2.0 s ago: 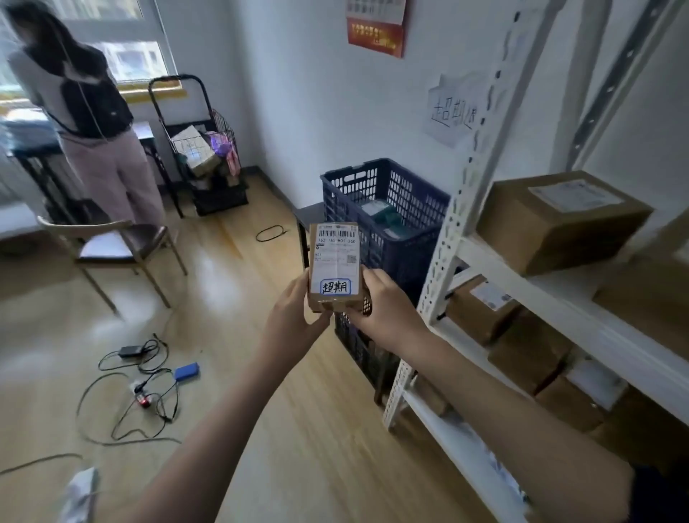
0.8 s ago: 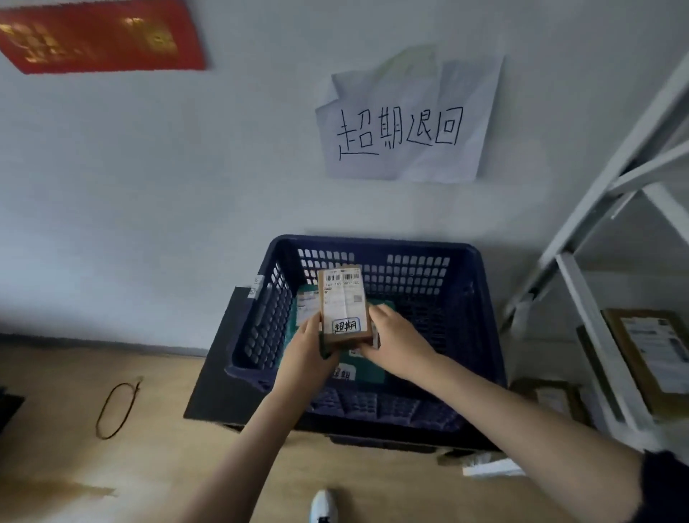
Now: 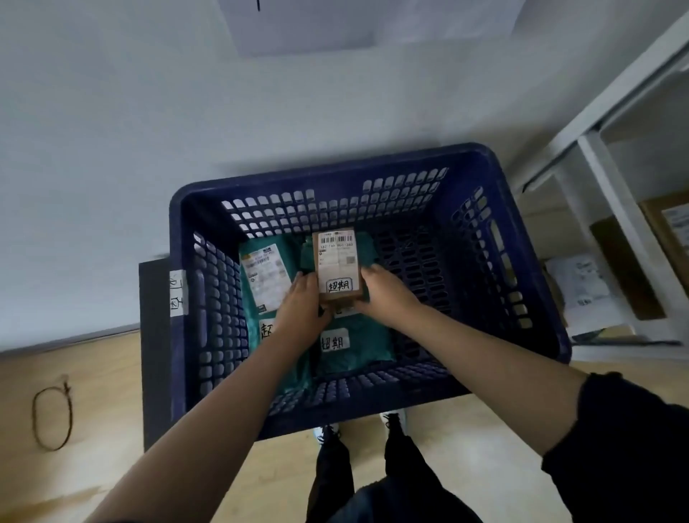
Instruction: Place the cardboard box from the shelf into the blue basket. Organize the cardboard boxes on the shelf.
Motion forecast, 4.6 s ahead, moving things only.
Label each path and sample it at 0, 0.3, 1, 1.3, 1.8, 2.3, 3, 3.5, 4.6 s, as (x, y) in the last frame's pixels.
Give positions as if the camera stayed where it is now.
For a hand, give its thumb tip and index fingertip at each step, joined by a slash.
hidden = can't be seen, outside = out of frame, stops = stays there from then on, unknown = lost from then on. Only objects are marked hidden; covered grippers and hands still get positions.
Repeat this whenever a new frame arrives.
left hand: (329, 311)/(318, 283) (331, 314)/(315, 272) (320, 287)/(303, 242) (350, 266)/(329, 204) outside outside outside outside outside/(666, 296)
right hand: (349, 304)/(350, 278) (357, 306)/(354, 283) (365, 278)/(361, 253) (406, 266)/(412, 210) outside outside outside outside outside

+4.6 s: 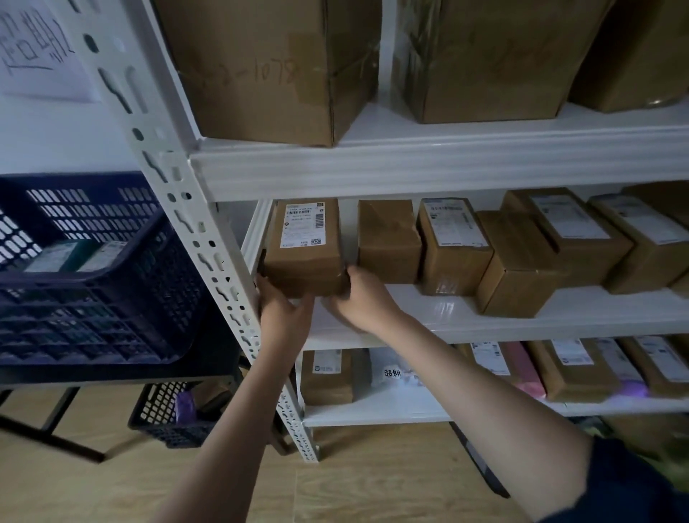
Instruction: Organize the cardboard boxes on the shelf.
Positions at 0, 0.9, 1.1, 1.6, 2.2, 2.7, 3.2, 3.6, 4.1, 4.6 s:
wide cardboard box with QR code label: (305, 246) (324, 266) (327, 263) (329, 269) (323, 267) (328, 265) (316, 276) (311, 261) (314, 253) (314, 253)
left hand: (312, 289)/(259, 264) (325, 327)/(305, 287) (332, 323)/(294, 272) (329, 339)/(283, 274) (324, 338)/(277, 273) (328, 335)/(284, 271) (316, 341)/(287, 287) (307, 316)/(260, 275) (402, 349)/(390, 309) (382, 279)/(359, 249)
right hand: (328, 296)/(332, 291) (336, 318)/(350, 284) (342, 315)/(358, 266) (344, 334)/(363, 285) (341, 332)/(357, 284) (348, 329)/(360, 289) (341, 335)/(347, 305) (337, 313)/(333, 291) (406, 290)/(422, 266) (404, 272)/(412, 263)

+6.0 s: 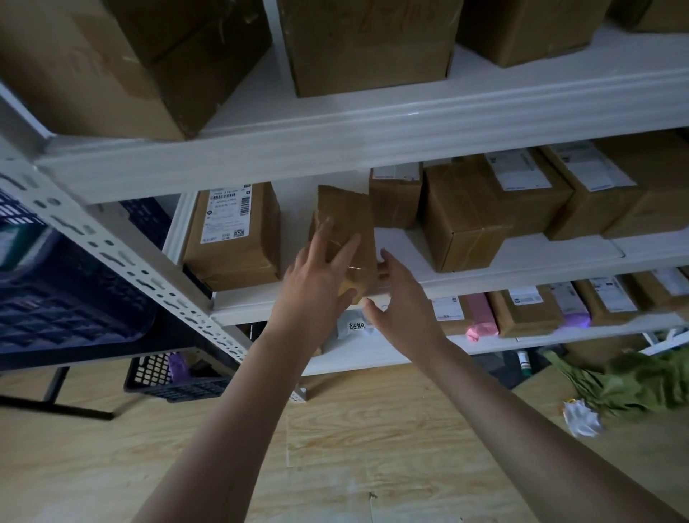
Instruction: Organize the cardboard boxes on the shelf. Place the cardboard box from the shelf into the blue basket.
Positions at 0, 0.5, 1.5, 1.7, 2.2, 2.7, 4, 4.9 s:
small cardboard box with handwritten sticker: (344, 239) (317, 248) (326, 258) (327, 257) (318, 249) (321, 261) outside outside
left hand: (351, 289)/(354, 226) (313, 296)/(286, 257) (328, 309)/(293, 260) (326, 315)/(288, 268) (323, 308)/(284, 245) (318, 324)/(276, 261) outside outside
right hand: (364, 298)/(374, 256) (317, 298)/(337, 268) (339, 305)/(368, 277) (335, 306)/(343, 275) (307, 306)/(324, 250) (328, 322)/(340, 269) outside outside

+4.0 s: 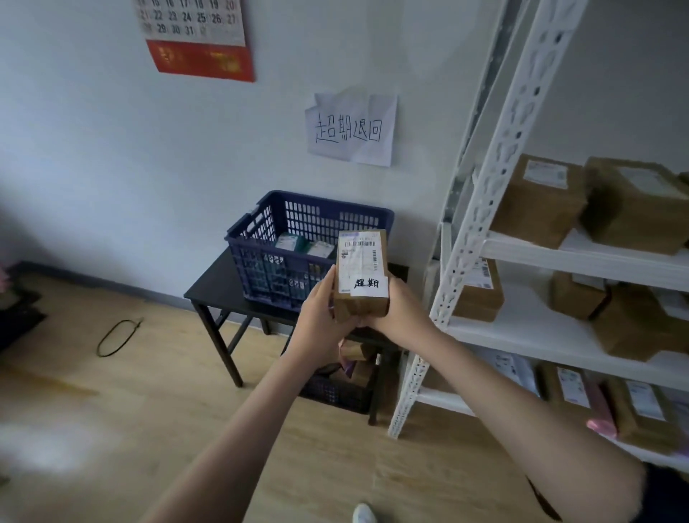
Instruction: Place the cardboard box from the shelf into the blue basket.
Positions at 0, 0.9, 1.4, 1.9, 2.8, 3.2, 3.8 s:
small cardboard box with handwritten sticker: (362, 273) (333, 221) (345, 244) (348, 261) (349, 253) stops
left hand: (366, 312)/(349, 262) (321, 234)/(319, 209) (333, 251)/(329, 237) (342, 267)/(333, 256) (326, 253)/(325, 243) (330, 232)/(332, 224) (348, 247)/(359, 228)
right hand: (350, 311)/(355, 268) (318, 232)/(325, 209) (330, 253)/(346, 243) (346, 270)/(357, 264) (345, 260)/(362, 247) (341, 244)/(357, 227) (372, 249)/(392, 231)

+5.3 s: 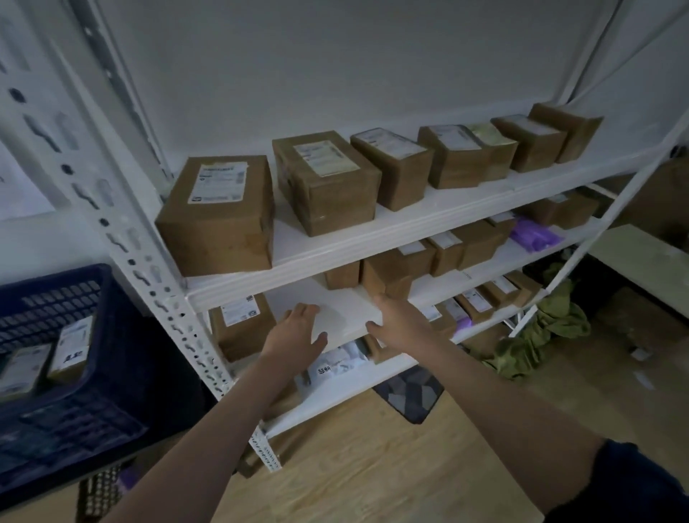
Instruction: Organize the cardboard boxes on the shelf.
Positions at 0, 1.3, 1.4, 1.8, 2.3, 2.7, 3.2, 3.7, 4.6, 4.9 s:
narrow cardboard box with white label: (342, 274) (336, 266) (337, 267) (357, 284) (375, 306) (375, 305) (351, 303) (299, 302) stops
left hand: (324, 331)/(317, 309) (339, 287)/(325, 263) (346, 284)/(326, 263) (357, 314)/(341, 286) (383, 346)/(357, 316) (383, 345)/(360, 315) (359, 336)/(337, 309) (303, 333)/(293, 325) (391, 306)/(375, 293) (397, 300)/(380, 291)
right hand: (368, 321)/(375, 299) (342, 282)/(350, 261) (342, 281)/(348, 260) (358, 311)/(358, 285) (386, 342)/(383, 308) (384, 343)/(382, 306) (355, 338)/(349, 312) (321, 326)/(319, 294) (407, 296)/(407, 276) (400, 293)/(402, 285)

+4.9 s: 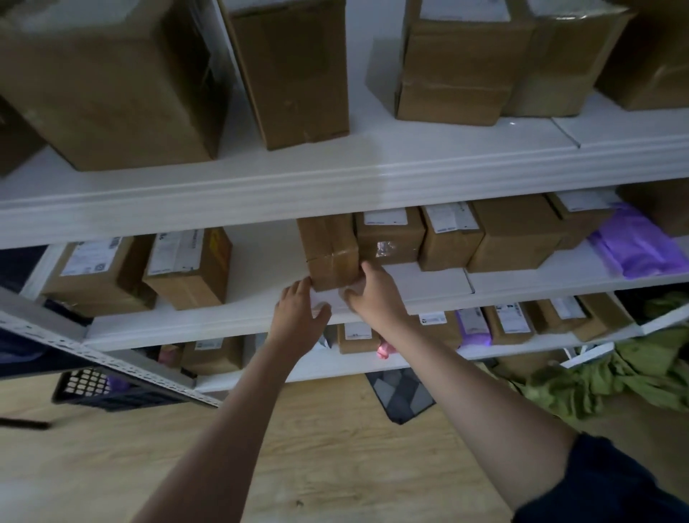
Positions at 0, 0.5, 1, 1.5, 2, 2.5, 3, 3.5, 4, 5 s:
narrow taped cardboard box with white label: (329, 250) (321, 259) (293, 259) (278, 264) (279, 262) (268, 261) (273, 259) (256, 321) (184, 365) (237, 272)
left hand: (328, 300)/(315, 278) (306, 298)/(264, 252) (284, 307)/(275, 261) (270, 317)/(249, 273) (269, 303)/(249, 282) (269, 301)/(250, 262) (276, 303)/(257, 256) (254, 385)/(234, 321) (190, 436)/(163, 363) (233, 316)/(232, 317)
right hand: (340, 289)/(351, 278) (341, 304)/(351, 279) (313, 298)/(321, 260) (304, 309)/(313, 283) (306, 298)/(311, 263) (275, 297)/(282, 277) (278, 296)/(290, 265) (274, 381)/(288, 326) (220, 425)/(234, 363) (261, 318)/(264, 286)

